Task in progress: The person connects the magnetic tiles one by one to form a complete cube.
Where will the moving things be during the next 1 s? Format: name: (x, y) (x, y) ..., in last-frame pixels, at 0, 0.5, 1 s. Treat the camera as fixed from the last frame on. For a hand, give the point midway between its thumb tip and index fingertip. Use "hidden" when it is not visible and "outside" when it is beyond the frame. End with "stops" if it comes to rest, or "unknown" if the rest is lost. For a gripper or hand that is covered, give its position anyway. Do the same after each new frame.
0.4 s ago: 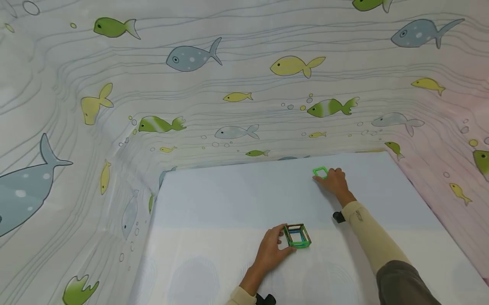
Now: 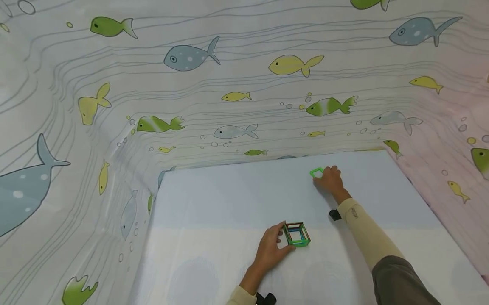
green square magnetic tile: (317, 173) (308, 189) (300, 219)
right hand: (317, 179) (306, 190) (298, 220)

